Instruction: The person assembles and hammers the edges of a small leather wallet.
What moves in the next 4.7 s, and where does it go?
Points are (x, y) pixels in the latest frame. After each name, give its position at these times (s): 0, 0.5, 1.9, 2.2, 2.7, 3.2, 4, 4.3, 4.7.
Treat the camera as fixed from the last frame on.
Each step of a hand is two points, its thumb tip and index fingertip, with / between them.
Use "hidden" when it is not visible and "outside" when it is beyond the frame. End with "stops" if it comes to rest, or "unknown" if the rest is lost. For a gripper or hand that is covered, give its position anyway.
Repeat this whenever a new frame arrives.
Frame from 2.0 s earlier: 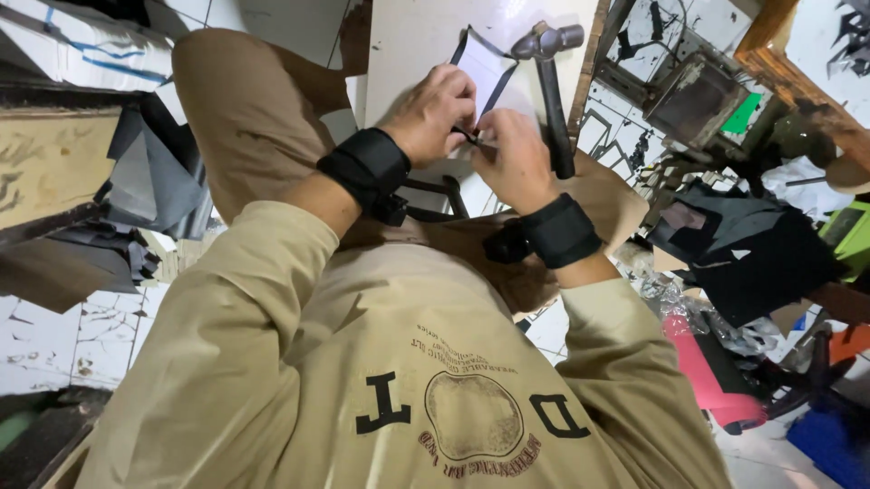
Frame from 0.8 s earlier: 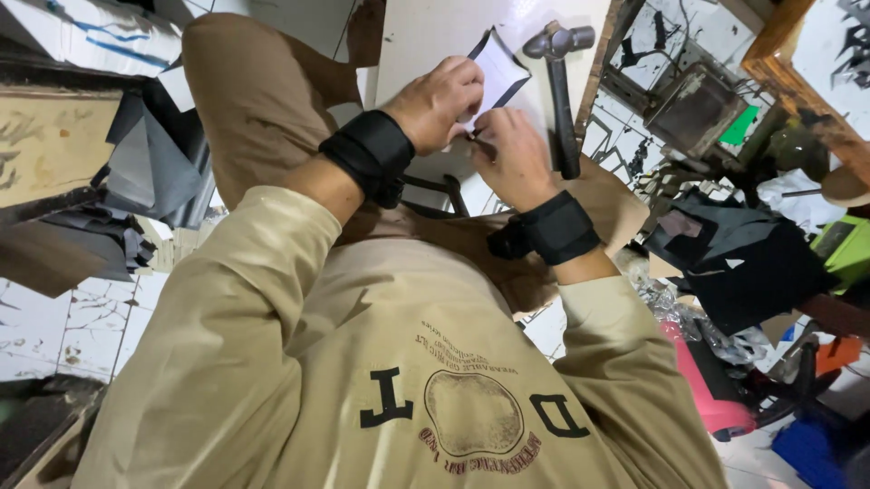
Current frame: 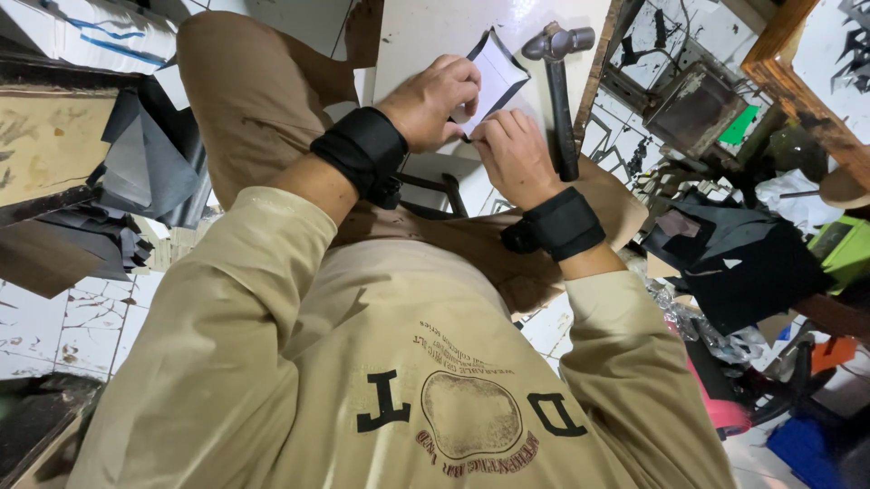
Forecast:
black leather wallet with white lining: (488, 79) (487, 80) (492, 77) (485, 78) (482, 77) (487, 76) (484, 73) (483, 82) (529, 85)
ball-peen hammer with black handle: (559, 91) (559, 91) (559, 91) (555, 85) (505, 162) (494, 155) (555, 107) (561, 92) (614, 79)
left hand: (461, 135)/(461, 114) (460, 136)/(460, 115) (455, 131)/(465, 110) (458, 131)/(459, 114) (451, 120)/(455, 110) (449, 118)/(460, 109) (454, 120)/(455, 117) (458, 116)/(470, 106) (529, 41)/outside
right hand: (480, 144)/(481, 138) (477, 142)/(477, 137) (480, 134)/(485, 119) (536, 92)/(556, 76) (490, 163)/(506, 152) (484, 161)/(502, 150) (545, 114)/(555, 94) (557, 97)/(574, 70) (549, 87)/(574, 49)

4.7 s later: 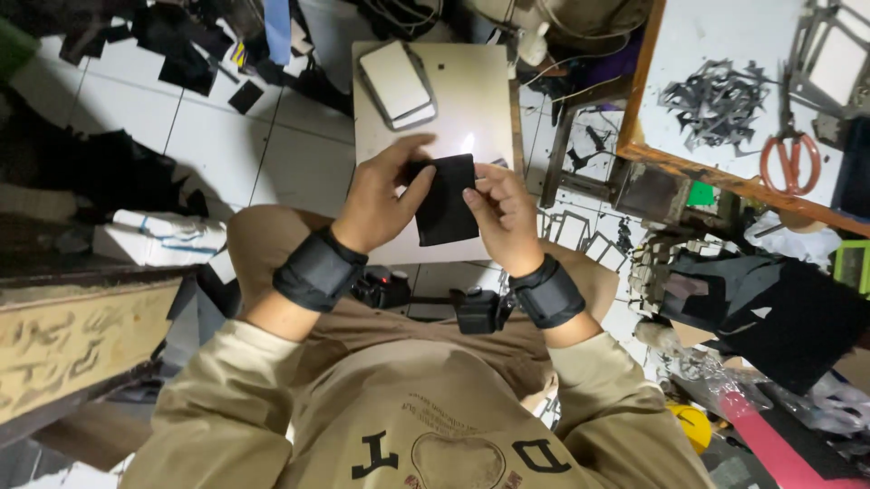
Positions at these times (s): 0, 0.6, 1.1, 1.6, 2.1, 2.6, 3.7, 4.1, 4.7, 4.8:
black leather wallet with white lining: (446, 200) (454, 194) (454, 198) (454, 198) (491, 240) (492, 249) (440, 218) (445, 217) stops
left hand: (430, 175)/(434, 142) (427, 189)/(418, 160) (426, 189)/(423, 163) (426, 192)/(420, 166) (458, 222)/(466, 192) (457, 234)/(456, 216) (406, 237)/(412, 226) (416, 234)/(417, 224) stops
right hand: (466, 197)/(473, 170) (480, 191)/(499, 163) (477, 197)/(501, 168) (480, 196)/(497, 170) (500, 219)/(498, 207) (494, 224)/(493, 217) (440, 248)/(435, 243) (424, 247)/(419, 241) stops

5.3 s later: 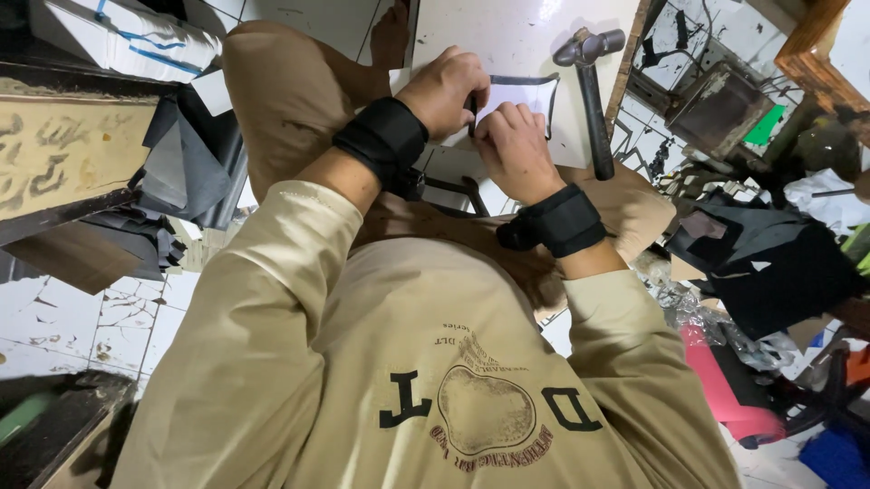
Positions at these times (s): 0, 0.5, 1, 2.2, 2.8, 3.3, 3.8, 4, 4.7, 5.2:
black leather wallet with white lining: (514, 103) (514, 102) (516, 103) (516, 103) (513, 104) (506, 106) (508, 113) (508, 106) (508, 104) (557, 84)
ball-peen hammer with black handle: (593, 95) (593, 95) (593, 95) (593, 95) (589, 90) (508, 162) (493, 157) (496, 154) (596, 96) (648, 76)
left hand: (468, 115)/(475, 104) (465, 111)/(474, 105) (470, 114)/(475, 104) (472, 126)/(476, 109) (468, 125)/(467, 113) (458, 102)/(464, 110) (459, 100)/(468, 107) (457, 99)/(467, 108) (483, 111)/(482, 60) (551, 36)/(538, 46)
right hand: (482, 147)/(480, 137) (478, 143)/(480, 136) (481, 135)/(488, 120) (492, 139)/(487, 135) (565, 96)/(603, 69) (491, 162)/(507, 148) (483, 161)/(501, 150) (488, 164)/(504, 148) (589, 106)/(607, 78) (569, 100)/(583, 94)

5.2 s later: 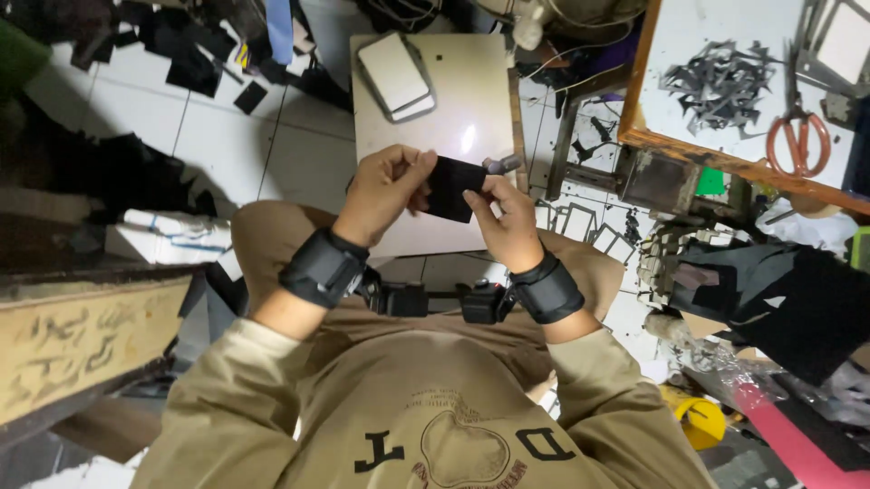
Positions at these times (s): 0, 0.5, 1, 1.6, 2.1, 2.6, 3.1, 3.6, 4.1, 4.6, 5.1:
black leather wallet with white lining: (453, 189) (460, 195) (464, 194) (467, 194) (469, 196) (465, 199) (465, 202) (434, 209) stops
left hand: (431, 163)/(430, 171) (437, 191)/(429, 169) (442, 193)/(432, 158) (444, 195)/(433, 158) (446, 194)/(434, 161) (444, 196)/(435, 154) (441, 199)/(433, 158) (406, 205)/(403, 187) (438, 237)/(440, 213) (441, 235)/(440, 216) (444, 236)/(444, 227)
right hand: (469, 196)/(477, 190) (480, 195)/(495, 168) (485, 192)/(503, 164) (488, 192)/(508, 162) (490, 193)/(514, 159) (485, 197)/(508, 160) (484, 200)/(499, 172) (456, 245)/(460, 218) (450, 241)/(452, 233) stops

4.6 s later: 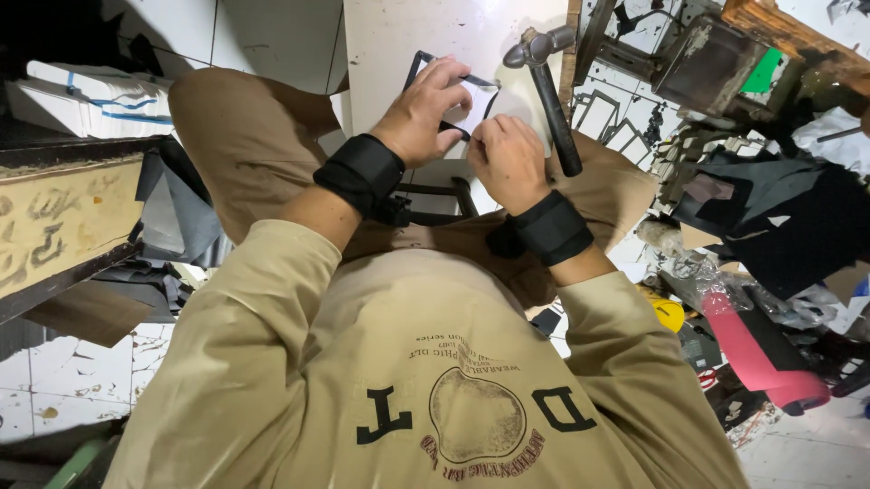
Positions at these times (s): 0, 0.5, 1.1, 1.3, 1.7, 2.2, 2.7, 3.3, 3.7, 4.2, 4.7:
black leather wallet with white lining: (455, 98) (451, 96) (449, 94) (446, 95) (447, 96) (446, 97) (442, 95) (442, 95) (445, 95) (438, 94) (436, 96)
left hand: (458, 136)/(460, 110) (460, 136)/(463, 125) (458, 138)/(458, 127) (459, 143)/(460, 133) (459, 142)/(457, 135) (457, 145)/(460, 125) (459, 145)/(455, 139) (456, 145)/(452, 139) (457, 145)/(455, 131) (447, 138)/(450, 116) (448, 138)/(450, 120)
right hand: (475, 144)/(480, 141) (472, 152)/(475, 140) (474, 141)/(476, 138) (468, 147)/(471, 141) (473, 142)/(473, 137) (471, 152)/(474, 141) (469, 142)/(468, 138) (467, 143)/(467, 137) (471, 139)/(473, 136) (464, 148)/(462, 139) (463, 148)/(461, 145)

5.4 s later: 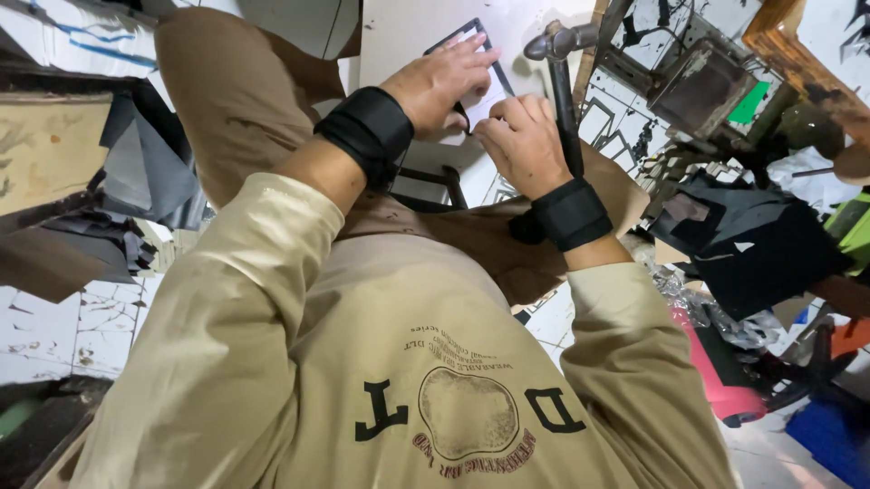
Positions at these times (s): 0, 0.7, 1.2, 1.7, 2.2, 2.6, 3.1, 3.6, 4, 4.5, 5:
black leather wallet with white lining: (470, 76) (470, 72) (473, 73) (472, 74) (471, 76) (473, 79) (478, 79) (483, 74) (563, 88) (581, 102) (556, 94)
ball-peen hammer with black handle: (561, 88) (561, 88) (561, 88) (575, 90) (499, 155) (511, 157) (579, 100) (616, 90) (832, 95) stops
left hand: (461, 125)/(474, 95) (463, 131)/(483, 88) (469, 129)/(479, 93) (461, 119)/(473, 94) (455, 98)/(470, 92) (451, 97)/(470, 91) (460, 106)/(472, 96) (471, 119)/(467, 110) (540, 59)/(552, 36) (553, 76)/(574, 15) (527, 104)/(547, 90)
right hand: (480, 139)/(480, 133) (485, 128)/(485, 126) (491, 120)/(510, 78) (560, 96)/(572, 77) (482, 153)/(500, 143) (490, 155)/(510, 146) (544, 104)/(553, 76) (564, 93)/(578, 58) (572, 88)/(575, 50) (592, 93)/(594, 57) (537, 104)/(552, 77)

